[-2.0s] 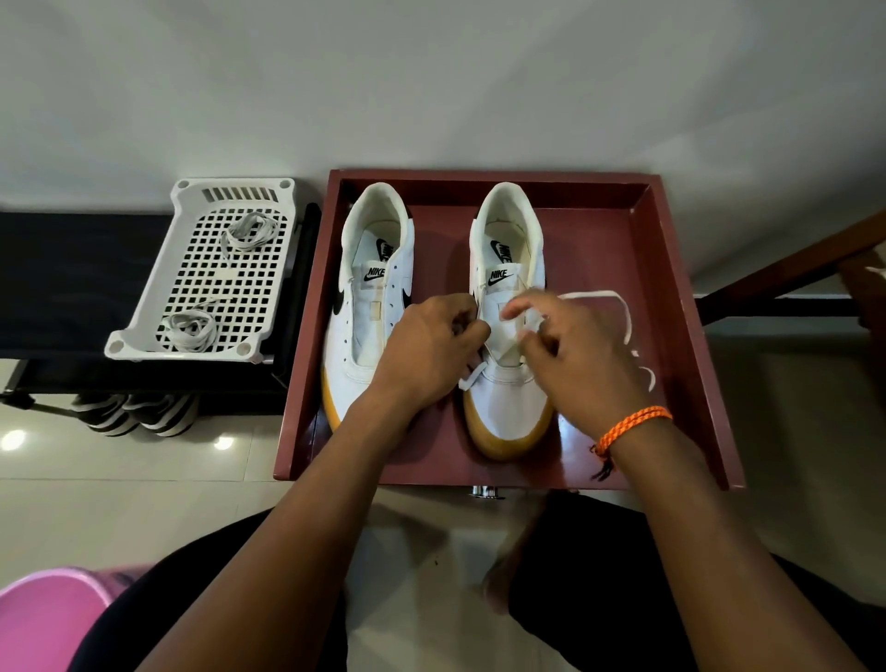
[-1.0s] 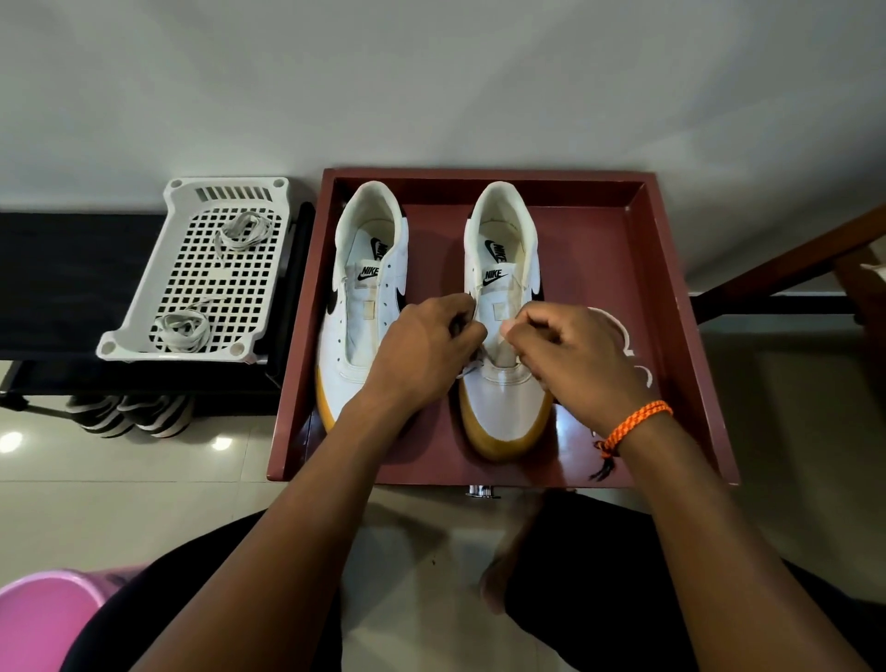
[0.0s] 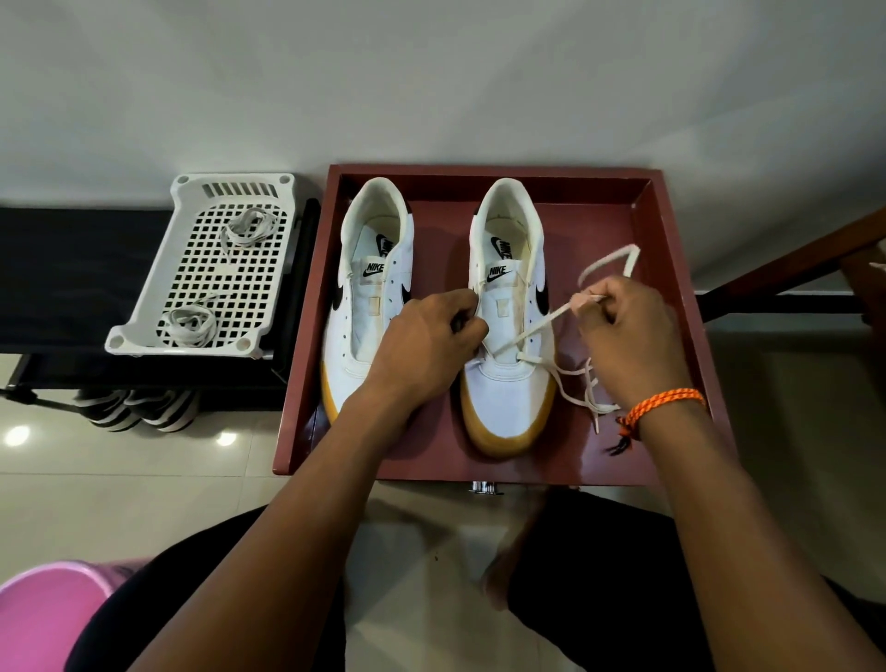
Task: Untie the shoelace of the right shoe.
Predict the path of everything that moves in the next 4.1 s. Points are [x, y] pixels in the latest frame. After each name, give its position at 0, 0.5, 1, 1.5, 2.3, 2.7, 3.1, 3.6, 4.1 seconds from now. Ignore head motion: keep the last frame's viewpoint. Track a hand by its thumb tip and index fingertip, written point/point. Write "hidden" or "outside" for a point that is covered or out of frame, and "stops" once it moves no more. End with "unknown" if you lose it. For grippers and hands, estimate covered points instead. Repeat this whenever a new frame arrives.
loose white shoelace: [568, 319] [613, 313] [586, 335] [548, 358] [526, 315] [516, 313] [514, 290] [489, 306] [496, 285]
left hand: [472, 319]/[453, 334] [474, 320]/[457, 336] [491, 317]/[482, 313] [522, 343]/[513, 341] [515, 337]/[505, 339] [502, 321]/[487, 334] [502, 315]/[506, 313] [473, 305]/[480, 308] [512, 335]/[508, 338]
right hand: [581, 293]/[578, 303] [514, 331]/[523, 345] [604, 295]/[608, 273] [533, 376]/[540, 363] [520, 373]/[525, 338] [504, 382]/[517, 341] [506, 381]/[509, 316] [509, 387]/[525, 344] [505, 384]/[523, 341]

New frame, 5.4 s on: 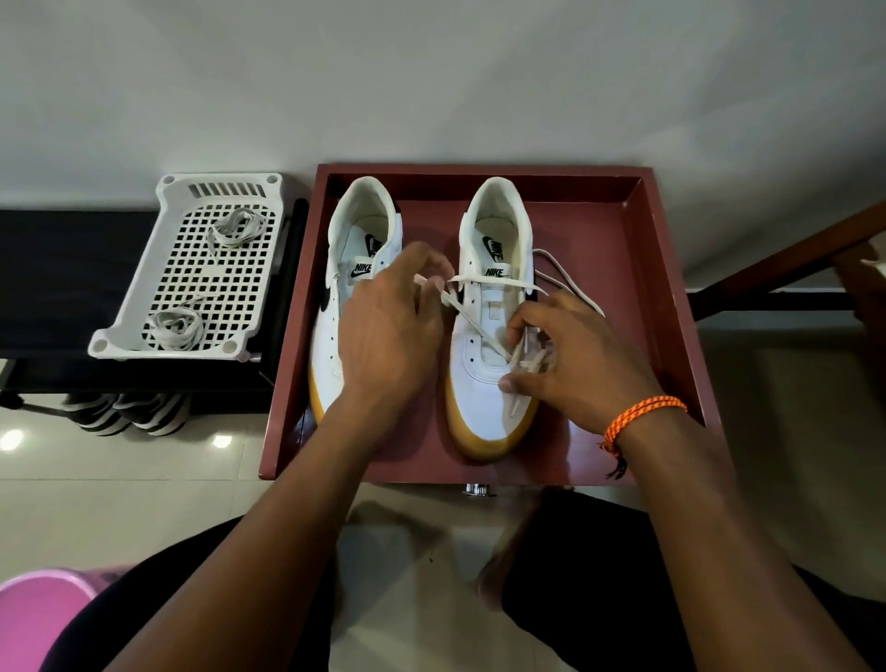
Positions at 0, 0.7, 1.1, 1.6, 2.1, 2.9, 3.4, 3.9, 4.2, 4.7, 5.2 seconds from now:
white Nike sneaker with gum sole: [493, 323] [496, 320] [497, 323] [499, 322] [502, 320] [497, 320] [496, 321] [502, 305] [502, 305] [499, 323] [492, 325]
loose white shoelace: [471, 308] [458, 302] [477, 301] [487, 295] [491, 308] [460, 313] [471, 289] [528, 325] [527, 331] [560, 322] [520, 343]
left hand: [434, 275]/[449, 276] [500, 338]/[506, 336] [451, 284]/[456, 289] [487, 314]/[484, 319] [509, 353]/[497, 347] [414, 265]/[408, 290] [456, 293]/[449, 325] [514, 317]/[532, 332] [517, 322]/[520, 317] [462, 294]/[486, 280] [442, 307]/[479, 274]
right hand: [497, 386]/[512, 345] [495, 386]/[513, 341] [496, 387]/[514, 343] [496, 387]/[516, 342] [497, 385]/[516, 342] [499, 387]/[516, 343] [502, 384]/[506, 341] [544, 335]/[530, 322] [548, 294]/[521, 317] [633, 273]/[610, 291] [501, 376]/[496, 332]

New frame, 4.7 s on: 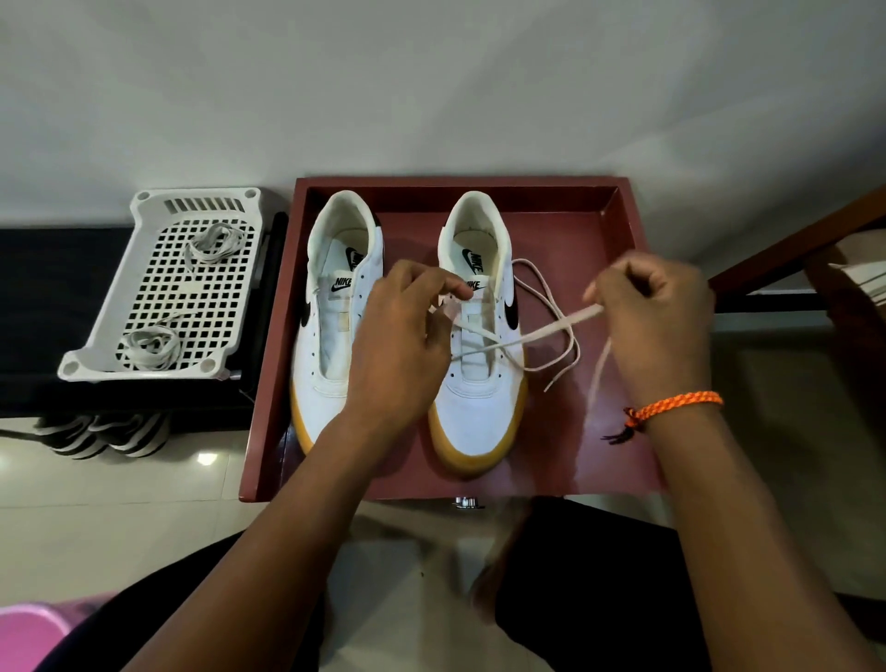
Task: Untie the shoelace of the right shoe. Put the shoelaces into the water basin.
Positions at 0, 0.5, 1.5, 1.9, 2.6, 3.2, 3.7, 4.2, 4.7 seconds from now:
loose white shoelace: [540, 333] [502, 354] [448, 338] [281, 418] outside outside hidden hidden hidden
coiled white shoelace: [215, 242] [215, 242] [215, 242] [215, 242] [215, 242] [215, 242] [215, 242] [201, 236] [186, 229]
left hand: [442, 308]/[466, 292] [422, 320]/[458, 287] [425, 321]/[438, 306] [255, 349]/[268, 331] outside outside outside [153, 338]/[167, 309] [146, 310]/[170, 298]
right hand: [609, 283]/[587, 301] [483, 389]/[477, 344] [459, 333]/[448, 311] [282, 450]/[320, 476] outside outside outside [185, 260]/[160, 223] [185, 239]/[168, 240]

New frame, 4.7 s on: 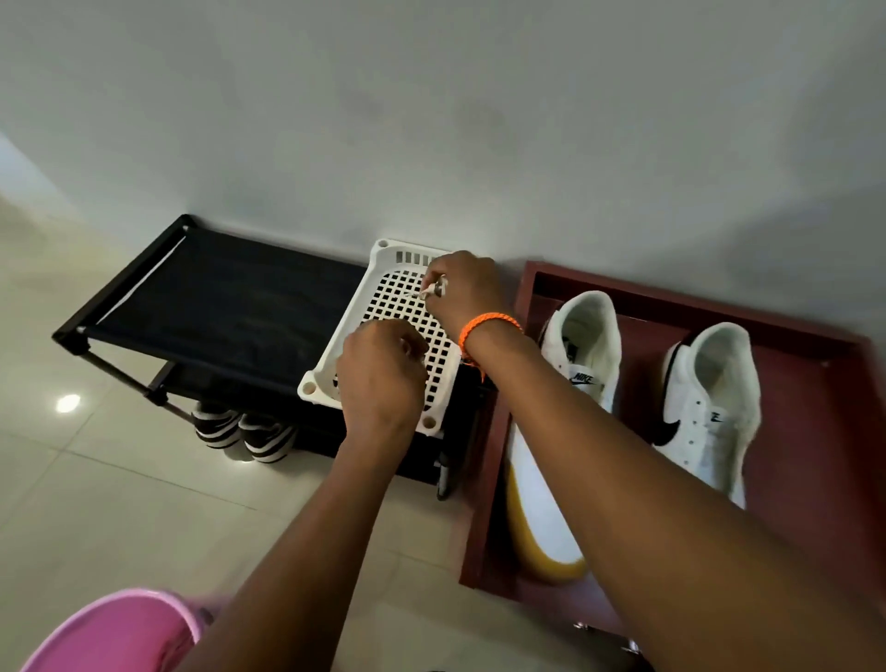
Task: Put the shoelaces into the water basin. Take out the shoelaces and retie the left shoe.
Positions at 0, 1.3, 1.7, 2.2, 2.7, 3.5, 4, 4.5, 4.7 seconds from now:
white Nike sneaker with gum sole: [710, 423] [726, 473] [801, 485] [806, 471] stops
white Nike sneaker with gum sole: [561, 436] [561, 436] [561, 436] [561, 436] [561, 436] [561, 436] [580, 433] [594, 432] [592, 431]
coiled white shoelace: hidden [725, 440] [800, 475] [670, 576] [672, 475] [657, 475] [625, 468] [602, 467] [602, 470]
coiled white shoelace: [436, 287] [751, 414] [837, 431] [843, 432] stops
left hand: [398, 355]/[422, 350] [702, 418]/[711, 412] [787, 445]/[805, 447] [685, 386]/[687, 388] [599, 319]/[602, 327] [598, 408]/[603, 409] [571, 429]/[559, 424] [579, 434]/[566, 434] [552, 483]/[554, 449]
right hand: [438, 297]/[425, 295] [717, 497]/[747, 426] [809, 502]/[844, 433] [831, 419]/[826, 381] [673, 470]/[668, 473] [658, 419]/[650, 435] [617, 445]/[612, 443] [609, 462]/[595, 466] [613, 464]/[598, 478]

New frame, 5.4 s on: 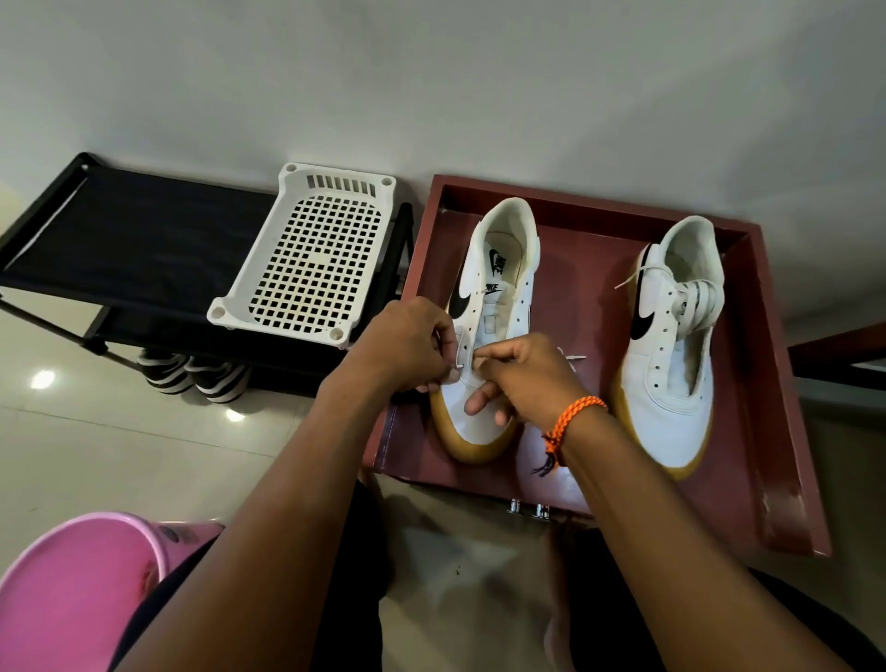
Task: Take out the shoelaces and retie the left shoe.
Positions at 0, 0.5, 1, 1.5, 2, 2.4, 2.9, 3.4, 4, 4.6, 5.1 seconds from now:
coiled white shoelace: [468, 364] [479, 366] [439, 340] [483, 368] [466, 324] [459, 360] [472, 350] [474, 350] [536, 347] [562, 317] [547, 312]
left hand: [445, 374]/[444, 359] [459, 352]/[452, 358] [449, 278]/[454, 282] [475, 368]/[447, 371] [463, 273]/[464, 299] [467, 319]/[442, 339] [467, 333]/[457, 357] [468, 317]/[456, 349] [443, 321]/[444, 334] [514, 294]/[516, 313] [429, 207]/[451, 282]
right hand: [480, 359]/[467, 365] [489, 385]/[488, 316] [491, 381]/[489, 318] [492, 381]/[490, 317] [494, 383]/[488, 316] [493, 382]/[485, 345] [515, 348]/[508, 350] [491, 377]/[490, 361] [549, 294]/[542, 281] [731, 236]/[742, 221] [705, 249]/[695, 248]

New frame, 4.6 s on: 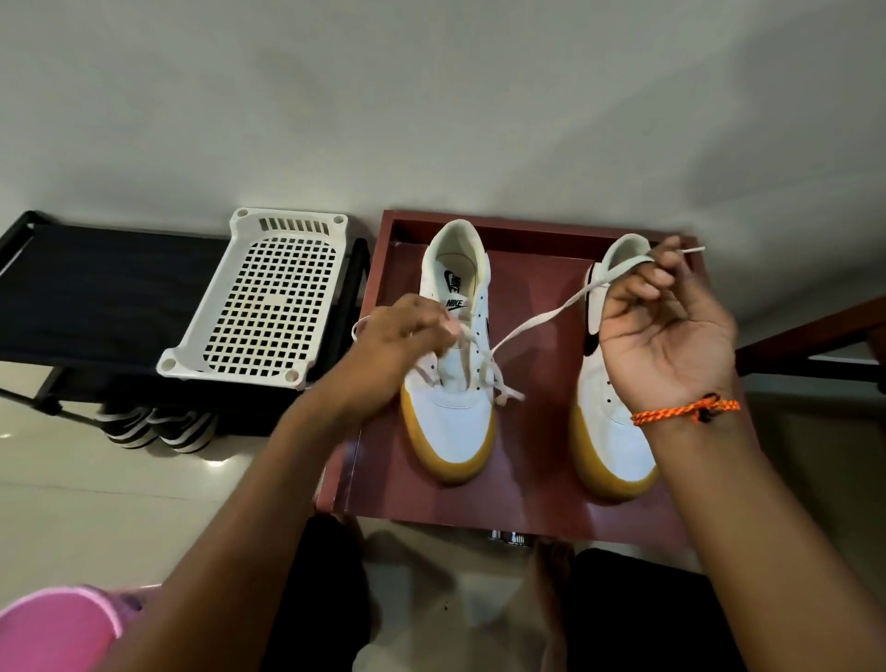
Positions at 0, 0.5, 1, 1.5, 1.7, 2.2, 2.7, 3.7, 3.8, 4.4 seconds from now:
coiled white shoelace: [505, 344] [488, 341] [451, 391] [448, 350] [474, 387] [425, 359] [463, 376] [473, 376] [474, 376] [373, 356]
left hand: [456, 325]/[462, 343] [360, 249]/[390, 319] [451, 372]/[444, 422] [321, 356]/[334, 360] [454, 343]/[480, 341] [285, 346]/[299, 321] [429, 339]/[455, 347] [478, 366]/[482, 374] [480, 370]/[482, 378] [458, 372]/[456, 381]
right hand: [653, 255]/[660, 242] [632, 269]/[622, 269] [480, 386]/[469, 428] [562, 352]/[559, 383] [498, 378]/[492, 416] [545, 354]/[537, 389] [509, 384]/[506, 411] [498, 372]/[500, 368] [499, 374]/[496, 372] [492, 397]/[487, 370]

